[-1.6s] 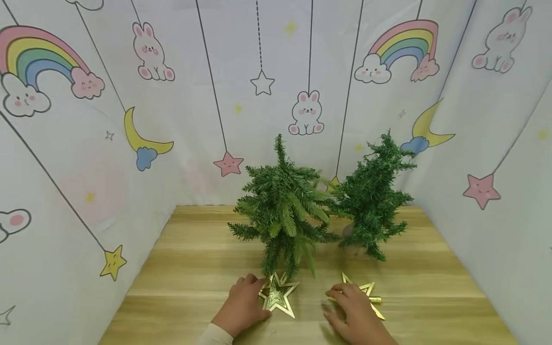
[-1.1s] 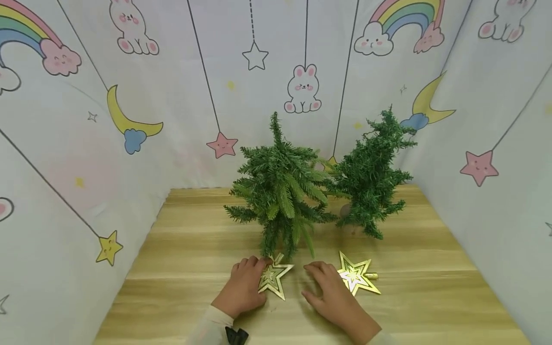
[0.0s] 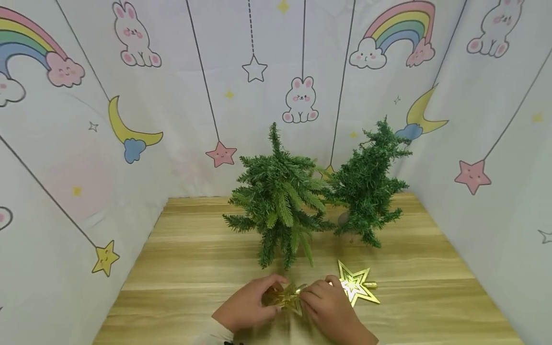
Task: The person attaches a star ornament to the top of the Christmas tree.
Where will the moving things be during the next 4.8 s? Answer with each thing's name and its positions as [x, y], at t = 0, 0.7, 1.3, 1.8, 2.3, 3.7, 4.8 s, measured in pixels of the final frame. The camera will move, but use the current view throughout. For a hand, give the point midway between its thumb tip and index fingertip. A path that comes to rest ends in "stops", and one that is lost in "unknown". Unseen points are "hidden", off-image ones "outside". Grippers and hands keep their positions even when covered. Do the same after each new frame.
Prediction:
gold star tree topper: [289, 298] [355, 225] [333, 113] [294, 91] [280, 91] [275, 105] [275, 105]
left hand: [280, 292] [245, 182] [272, 144] [274, 151] [275, 151] [275, 156] [274, 150]
right hand: [293, 295] [352, 234] [334, 134] [298, 111] [284, 110] [282, 119] [326, 216]

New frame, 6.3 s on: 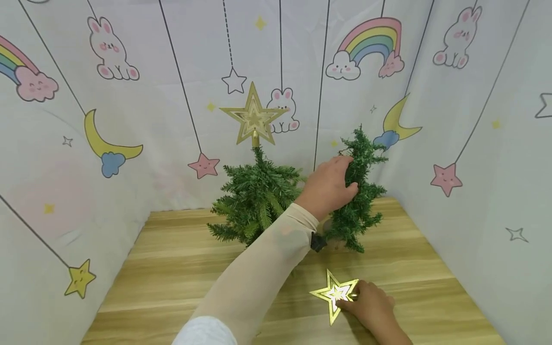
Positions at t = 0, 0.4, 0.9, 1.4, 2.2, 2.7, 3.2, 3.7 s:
gold star tree topper: [335, 294] [336, 294] [343, 287] [334, 287] [320, 286] [360, 276] [405, 110] [367, 99]
right hand: [338, 296] [346, 293] [354, 285] [357, 288] [329, 293] [370, 274] [400, 135] [367, 119]

